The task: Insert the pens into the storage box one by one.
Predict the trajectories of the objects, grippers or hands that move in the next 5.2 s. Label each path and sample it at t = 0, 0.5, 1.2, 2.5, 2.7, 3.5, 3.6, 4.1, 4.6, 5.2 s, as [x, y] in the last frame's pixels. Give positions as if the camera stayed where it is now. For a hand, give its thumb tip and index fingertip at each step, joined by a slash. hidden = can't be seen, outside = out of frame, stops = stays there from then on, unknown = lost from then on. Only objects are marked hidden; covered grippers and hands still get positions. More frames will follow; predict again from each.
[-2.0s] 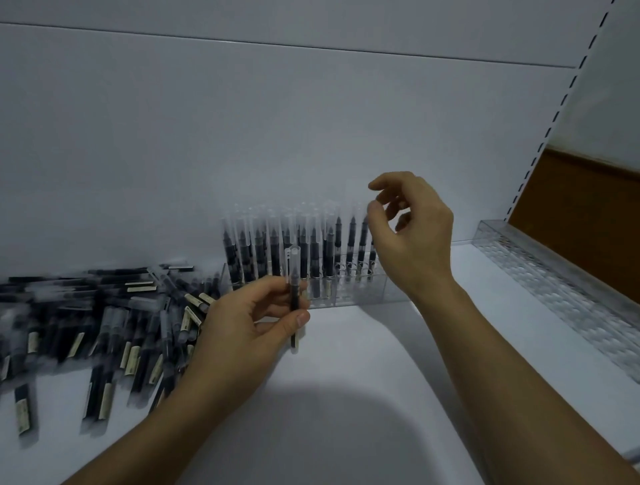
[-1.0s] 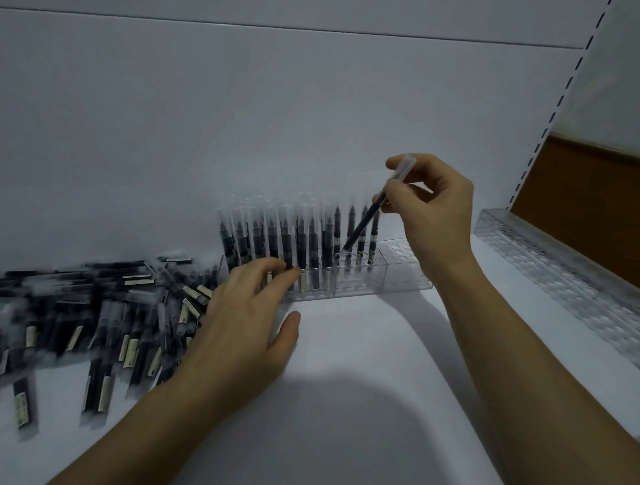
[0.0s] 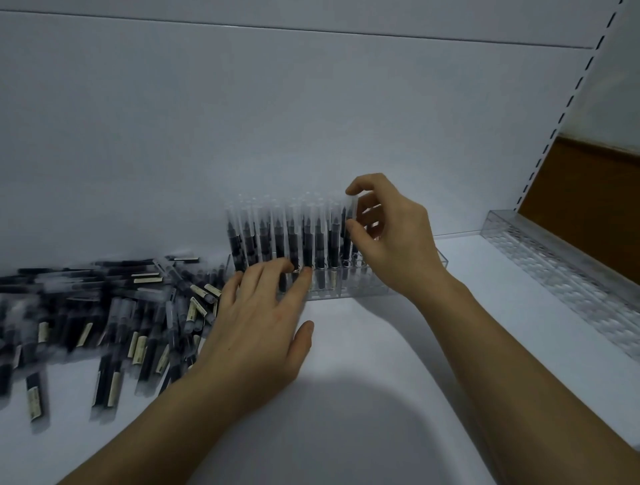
black pen with clear cap: [348, 241] [334, 245] hidden hidden hidden hidden hidden hidden hidden hidden
bunch of black pens: hidden outside outside outside outside outside outside [119, 191] [259, 238] [298, 267]
black pen with clear cap: hidden hidden hidden hidden hidden hidden hidden [223, 272] [384, 199] [394, 211]
left hand: [310, 324]/[303, 272] [307, 331]/[301, 273] outside outside outside outside outside [154, 166]/[148, 177] [300, 231]/[280, 226] [326, 281]/[322, 261]
right hand: [351, 218]/[349, 194] [341, 217]/[340, 193] [112, 321]/[101, 309] [65, 359]/[56, 377] [67, 361]/[57, 375] [74, 330]/[55, 332] [40, 305]/[38, 305] [229, 301]/[236, 280] [381, 231]/[374, 216] [384, 238]/[425, 157]

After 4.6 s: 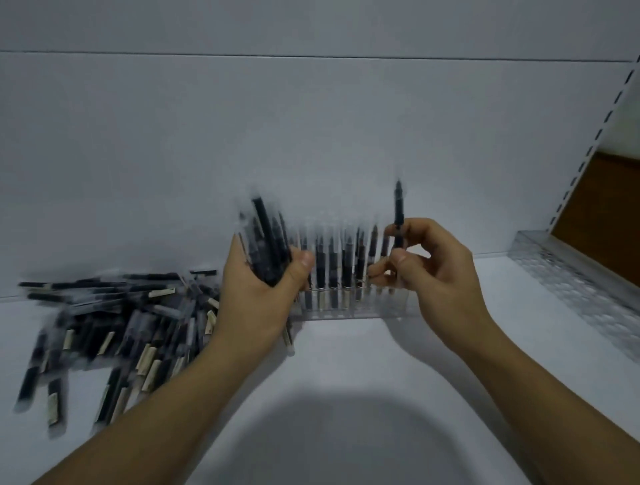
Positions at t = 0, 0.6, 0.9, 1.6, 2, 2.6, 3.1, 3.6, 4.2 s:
bunch of black pens: [268, 258] [306, 288] [303, 286] [304, 286] [304, 285] [301, 288] stops
black pen with clear cap: [399, 220] [410, 233] [399, 204] [374, 242] [373, 258] hidden hidden hidden hidden
black pen with clear cap: hidden hidden hidden hidden [333, 288] [334, 288] [415, 224] [399, 237] [388, 258]
left hand: [310, 252]/[292, 245] [337, 303]/[334, 282] [325, 304]/[324, 282] [325, 308]/[324, 301] [324, 307]/[324, 308] [327, 304]/[326, 293] [326, 308]/[322, 299] [328, 309]/[326, 298] [325, 304]/[321, 304]
right hand: [396, 252]/[388, 238] [399, 260]/[442, 178] [404, 198]/[423, 155] [376, 227]/[382, 198] [370, 239]/[379, 212] [340, 274]/[353, 246] [439, 198]/[455, 176] [404, 219]/[409, 190] [390, 237]/[393, 208]

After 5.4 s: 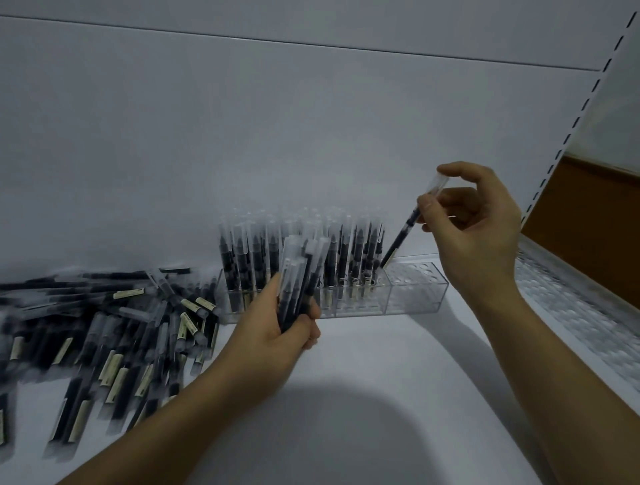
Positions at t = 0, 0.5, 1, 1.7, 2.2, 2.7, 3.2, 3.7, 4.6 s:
bunch of black pens: [296, 290] [291, 293] [286, 291] [289, 292] [283, 293] [274, 290] [271, 289] [271, 290] [291, 294]
black pen with clear cap: [412, 221] [388, 241] [384, 257] hidden hidden hidden hidden hidden hidden
black pen with clear cap: hidden [332, 284] [333, 283] [330, 283] [384, 228] [366, 238] [350, 255] hidden hidden
black pen with clear cap: hidden hidden hidden hidden [305, 287] [309, 283] [313, 282] [316, 284] [386, 238]
left hand: [305, 315]/[317, 299] [310, 314]/[316, 298] [303, 312]/[310, 298] [311, 311]/[313, 295] [307, 308]/[308, 298] [302, 304]/[297, 292] [301, 300]/[294, 299] [305, 301]/[298, 302] [310, 303]/[316, 299]
right hand: [425, 196]/[441, 171] [392, 221]/[397, 194] [388, 230]/[390, 210] [326, 265]/[344, 233] [399, 206]/[421, 183] [374, 225]/[388, 195] [350, 235]/[358, 205] [360, 233]/[367, 217] [397, 207]/[410, 179]

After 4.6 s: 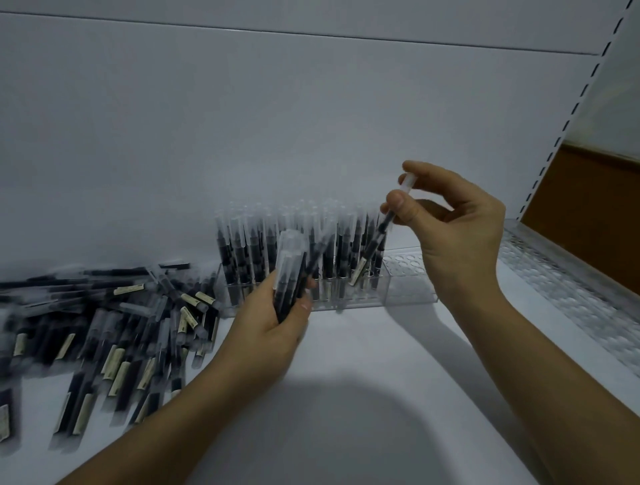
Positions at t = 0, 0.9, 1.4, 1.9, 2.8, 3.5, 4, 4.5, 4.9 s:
bunch of black pens: [289, 286] [279, 283] [281, 285] [285, 288] [295, 289] [282, 286] [290, 287] [307, 300] [299, 299]
black pen with clear cap: [383, 228] [360, 250] hidden hidden hidden hidden hidden hidden hidden
black pen with clear cap: [314, 260] [320, 263] [329, 262] [354, 254] [378, 238] hidden hidden hidden hidden
black pen with clear cap: hidden hidden hidden hidden hidden [311, 276] [338, 269] [414, 218] [391, 239]
left hand: [309, 295]/[315, 291] [300, 296]/[304, 285] [305, 298]/[304, 290] [312, 287]/[318, 284] [314, 300]/[322, 291] [302, 293]/[303, 285] [309, 294]/[318, 289] [324, 310]/[331, 301] [317, 310]/[321, 297]
right hand: [393, 197]/[406, 168] [367, 224]/[372, 201] [358, 223]/[367, 209] [369, 216]/[388, 195] [379, 216]/[389, 191] [374, 222]/[378, 203] [360, 225]/[371, 205] [426, 183]/[436, 166] [394, 208]/[397, 190]

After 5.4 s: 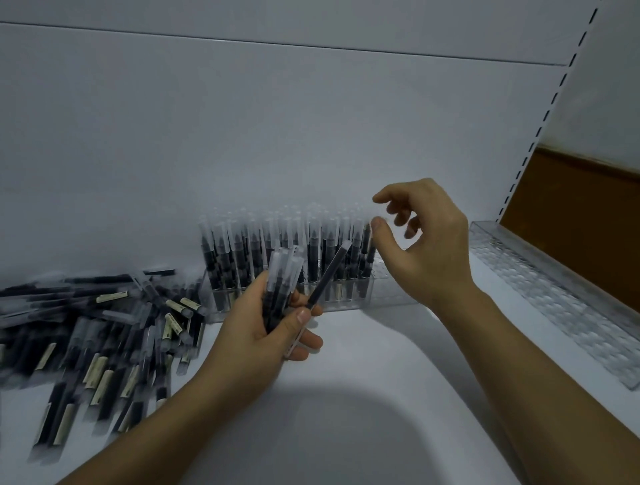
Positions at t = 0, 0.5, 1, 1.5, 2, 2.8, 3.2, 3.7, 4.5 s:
bunch of black pens: [279, 301] [268, 295] [298, 305] [303, 309] [300, 309] [295, 303] [311, 308] [301, 307] [297, 309]
black pen with clear cap: [321, 286] [328, 273] [408, 194] [380, 225] [371, 249] hidden hidden hidden hidden
black pen with clear cap: hidden hidden hidden [332, 292] [332, 295] [331, 284] [404, 213] [434, 196] [388, 233]
left hand: [300, 308]/[299, 298] [292, 292]/[295, 288] [313, 313]/[330, 301] [316, 319]/[328, 312] [310, 321]/[320, 326] [316, 314]/[328, 297] [329, 319]/[333, 333] [313, 318]/[324, 307] [309, 319]/[322, 311]
right hand: [379, 217]/[378, 202] [353, 239]/[349, 224] [390, 219]/[397, 195] [378, 228]/[377, 224] [368, 247]/[370, 248] [336, 275]/[334, 270] [423, 180]/[408, 183] [436, 190]/[442, 164] [386, 232]/[381, 201]

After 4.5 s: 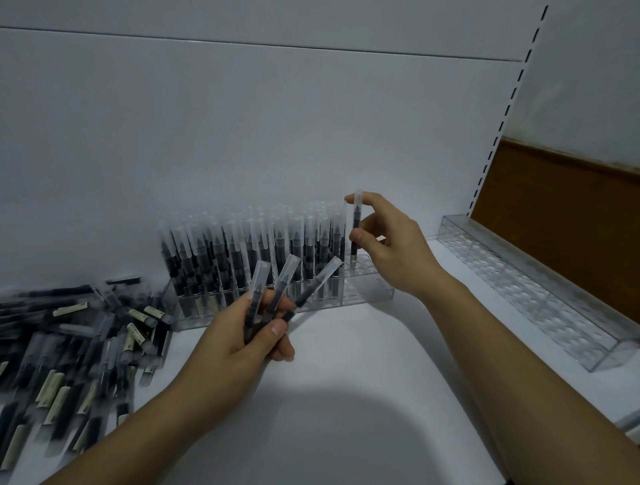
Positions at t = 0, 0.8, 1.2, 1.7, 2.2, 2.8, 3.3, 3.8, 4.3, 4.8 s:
bunch of black pens: [264, 311] [254, 306] [256, 306] [257, 309] [261, 313] [257, 311] [253, 309] [253, 307] [261, 309] [276, 300]
black pen with clear cap: [308, 292] [295, 285] [296, 280] [348, 240] [411, 198] [373, 229] [363, 240] stops
black pen with clear cap: [277, 297] [260, 292] [264, 293] [272, 290] [301, 295] [296, 294] [293, 289] [296, 289] [372, 201] [398, 214]
left hand: [277, 321]/[289, 312] [271, 317]/[274, 313] [279, 318]/[282, 316] [275, 305]/[291, 303] [276, 314]/[293, 301] [274, 316]/[291, 301] [271, 315]/[287, 299] [277, 309]/[288, 300] [273, 312]/[296, 302] [274, 316]/[289, 291]
right hand: [355, 229]/[349, 199] [354, 211]/[362, 220] [317, 266]/[311, 239] [366, 200]/[358, 208] [412, 187]/[412, 175] [367, 223]/[366, 206] [369, 218]/[387, 185] [307, 291]/[295, 269] [389, 185]/[383, 186] [399, 196]/[399, 196]

